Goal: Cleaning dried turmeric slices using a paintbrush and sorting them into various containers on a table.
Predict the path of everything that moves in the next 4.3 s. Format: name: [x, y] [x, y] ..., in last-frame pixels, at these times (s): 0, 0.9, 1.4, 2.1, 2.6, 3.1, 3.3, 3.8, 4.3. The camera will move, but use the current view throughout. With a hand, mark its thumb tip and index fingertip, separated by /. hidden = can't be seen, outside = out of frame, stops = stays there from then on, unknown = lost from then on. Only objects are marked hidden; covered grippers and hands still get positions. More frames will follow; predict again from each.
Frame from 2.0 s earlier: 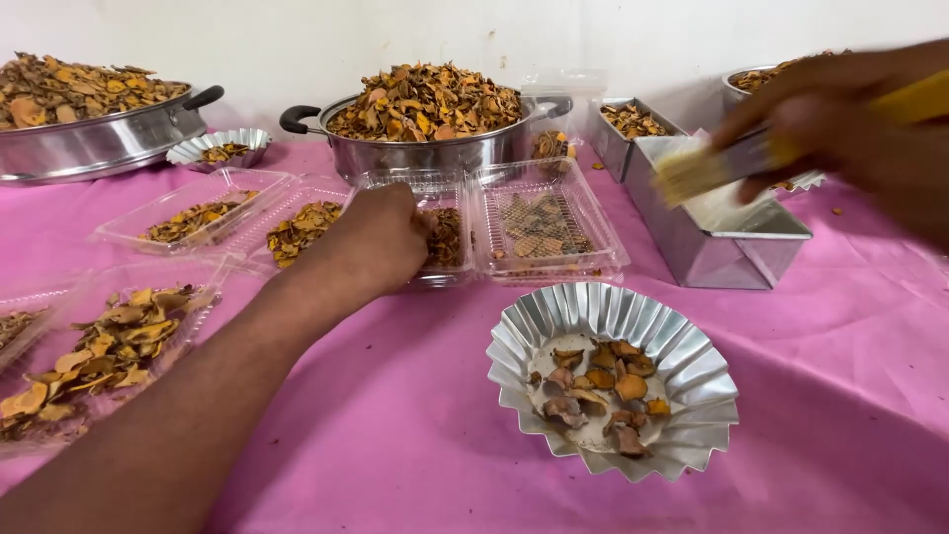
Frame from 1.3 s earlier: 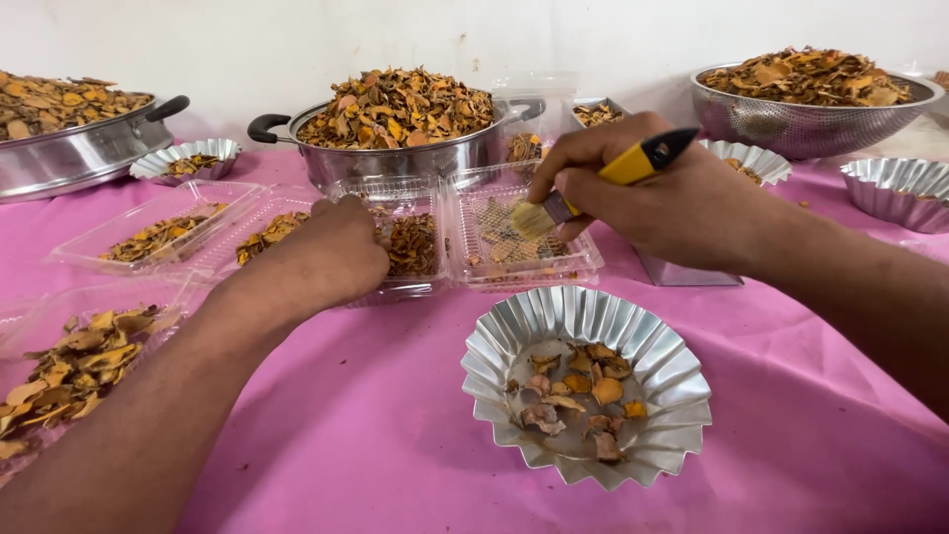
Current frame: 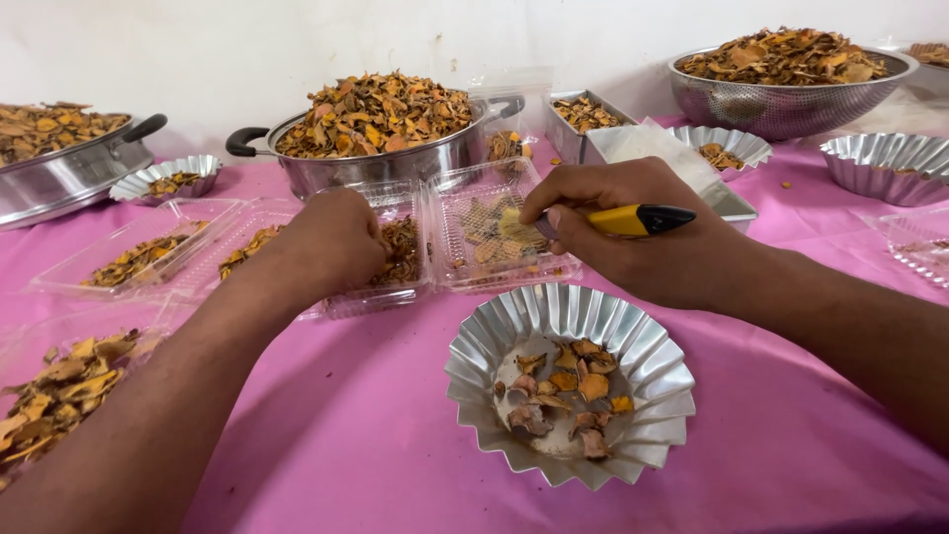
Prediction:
yellow-handled paintbrush: [601, 221] [627, 178] [633, 174] [586, 236] [646, 188] [644, 184] [638, 191] [619, 213] [612, 218]
small round turmeric slice: hidden [468, 201] [474, 214] [503, 231] [470, 217] [508, 365] stops
left hand: [358, 256]/[351, 261] [467, 199]/[427, 230] [473, 213]/[432, 242] [493, 223]/[475, 254] [467, 217]/[431, 240] [453, 272]/[479, 256] [348, 254]/[344, 265] [353, 253]/[366, 276] [372, 227]/[342, 239]
right hand: [552, 216]/[526, 226] [579, 134]/[536, 152] [576, 149]/[537, 177] [508, 226]/[512, 246] [565, 173]/[552, 190] [577, 178]/[573, 191] [575, 186]/[571, 200] [556, 208]/[562, 222] [554, 213]/[556, 225]

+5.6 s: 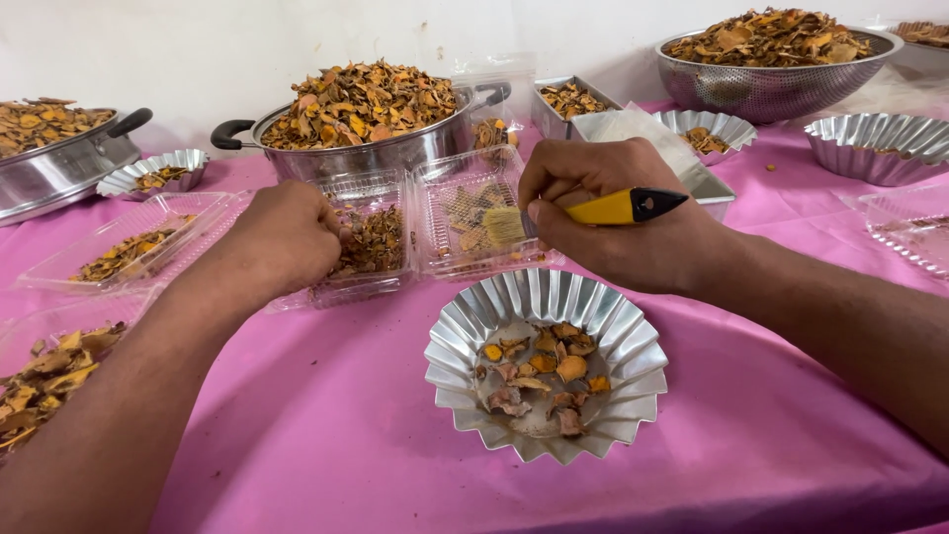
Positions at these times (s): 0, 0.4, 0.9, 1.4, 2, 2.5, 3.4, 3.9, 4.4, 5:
yellow-handled paintbrush: [581, 214] [579, 210] [568, 220] [595, 183] [646, 202] [671, 142] [643, 151] [661, 115] [644, 150] [614, 177]
dark-edged turmeric slice: hidden hidden hidden [420, 203] [469, 198] [466, 193] [459, 214] [538, 340] stops
left hand: [306, 254]/[331, 270] [315, 229]/[353, 233] [316, 237]/[357, 237] [410, 200]/[425, 206] [458, 202]/[452, 203] [444, 194]/[434, 190] [435, 198]/[433, 208] [520, 290]/[547, 271] [353, 254]/[341, 271] [334, 242]/[366, 259]
right hand: [536, 206]/[535, 225] [523, 205]/[527, 218] [511, 211]/[518, 229] [541, 159]/[519, 163] [552, 200]/[530, 222] [608, 91]/[576, 95] [577, 123]/[553, 144] [611, 103]/[580, 120] [575, 143]/[551, 169] [564, 164]/[541, 190]

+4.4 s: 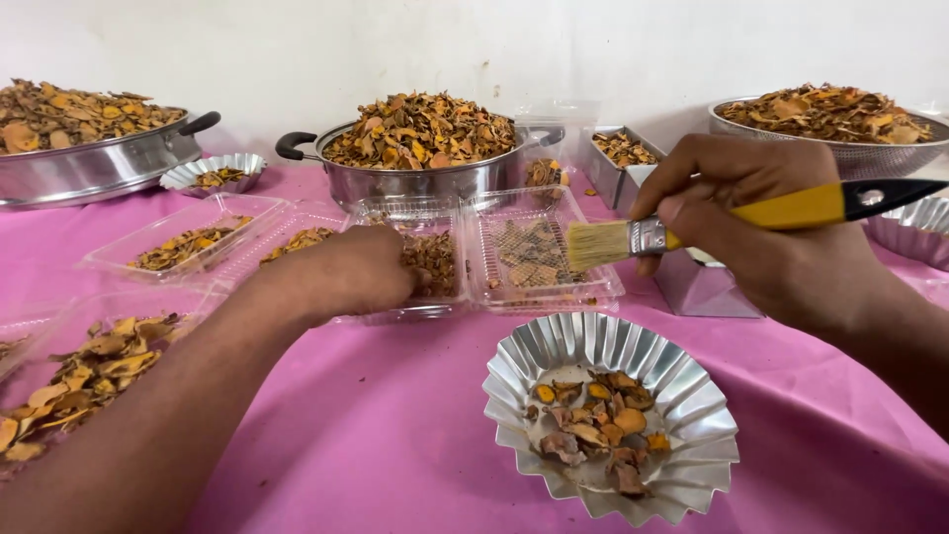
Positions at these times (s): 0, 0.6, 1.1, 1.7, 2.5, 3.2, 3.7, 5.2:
yellow-handled paintbrush: [741, 220] [704, 241] [687, 251] [687, 263] [682, 249] [781, 198] [742, 264] [782, 211]
small brown turmeric slice: hidden hidden hidden hidden [429, 239] [548, 273] [518, 256] [593, 372]
left hand: [408, 281]/[392, 296] [390, 267]/[418, 287] [414, 282]/[409, 283] [423, 261]/[381, 277] [435, 242]/[376, 250] [537, 277]/[523, 285] [511, 261]/[505, 251] [591, 373]/[575, 380]
right hand: [667, 203]/[638, 226] [652, 222]/[623, 245] [634, 238]/[610, 256] [625, 247]/[612, 269] [610, 226]/[594, 239] [696, 203]/[663, 225] [647, 235]/[616, 236] [705, 199]/[671, 206]

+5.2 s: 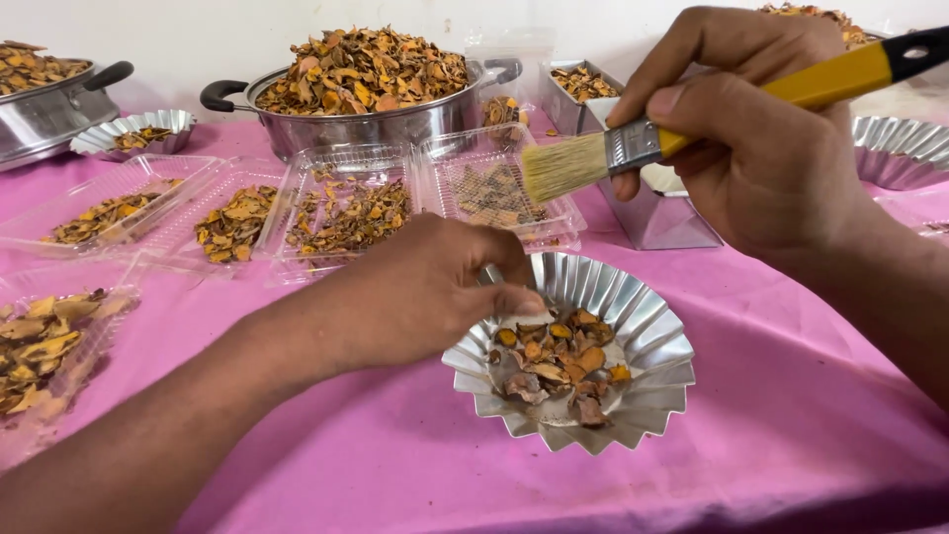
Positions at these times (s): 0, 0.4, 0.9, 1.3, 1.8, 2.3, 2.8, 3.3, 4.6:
yellow-handled paintbrush: [734, 116] [726, 107] [688, 147] [678, 154] [677, 156] [682, 161] [673, 166] [663, 168] [604, 192]
thin orange turmeric fragment: hidden [409, 283] [397, 314] [387, 338] stops
left hand: [548, 307]/[534, 317] [406, 245]/[414, 263] [459, 281]/[494, 255] [425, 301]/[438, 307] [545, 313]/[556, 311] [392, 221]/[319, 242] [370, 216]/[322, 246] [340, 229]/[326, 250] [364, 210]/[357, 231]
right hand: [655, 109]/[621, 121] [644, 101]/[611, 124] [608, 132]/[582, 155] [597, 142]/[577, 161] [597, 143]/[574, 160] [605, 146]/[580, 167] [600, 156]/[580, 176] [585, 148]/[565, 171] [555, 192]/[535, 204]

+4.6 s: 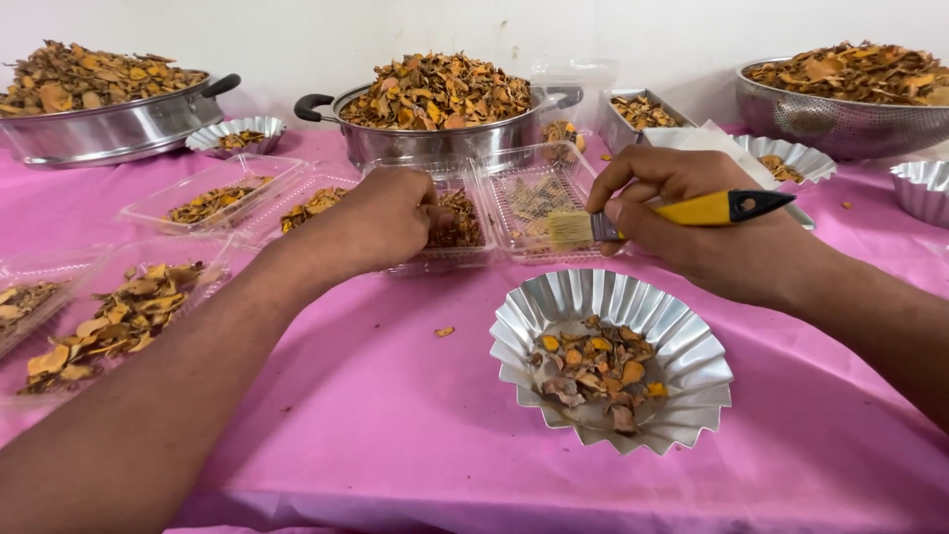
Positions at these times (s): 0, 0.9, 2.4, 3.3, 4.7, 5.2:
left hand: [436, 216]/[428, 234] [457, 210]/[439, 209] [408, 214]/[436, 227] [413, 214]/[407, 227] [414, 225]/[402, 240] [410, 236]/[405, 251]

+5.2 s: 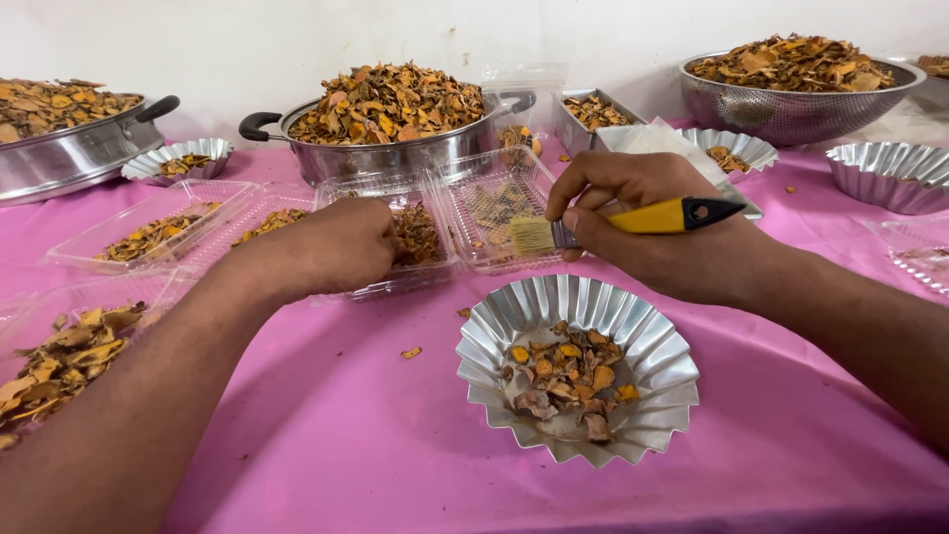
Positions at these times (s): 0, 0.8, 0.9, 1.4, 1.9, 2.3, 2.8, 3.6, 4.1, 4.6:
yellow-handled paintbrush: [623, 223] [686, 126] [657, 189] [739, 234] [716, 301] [721, 300] [757, 273] [730, 285] [797, 215] [745, 179]
curled brown turmeric slice: hidden [486, 200] [496, 201] [515, 206] [514, 242] [517, 237] [518, 228] [536, 226] hidden hidden
left hand: [367, 255]/[364, 270] [486, 198]/[477, 191] [491, 200]/[498, 193] [493, 209]/[510, 198] [508, 248]/[524, 243] [501, 233]/[512, 230] [493, 231]/[515, 220] [516, 226]/[536, 220] [556, 311]/[595, 308] [387, 254]/[354, 268]
right hand: [574, 217]/[558, 229] [614, 95]/[591, 106] [578, 173]/[568, 184] [648, 190]/[633, 194] [618, 288]/[600, 279] [634, 272]/[620, 280] [665, 206]/[659, 192] [665, 258]/[637, 245] [789, 169]/[751, 164] [660, 176]/[647, 184]

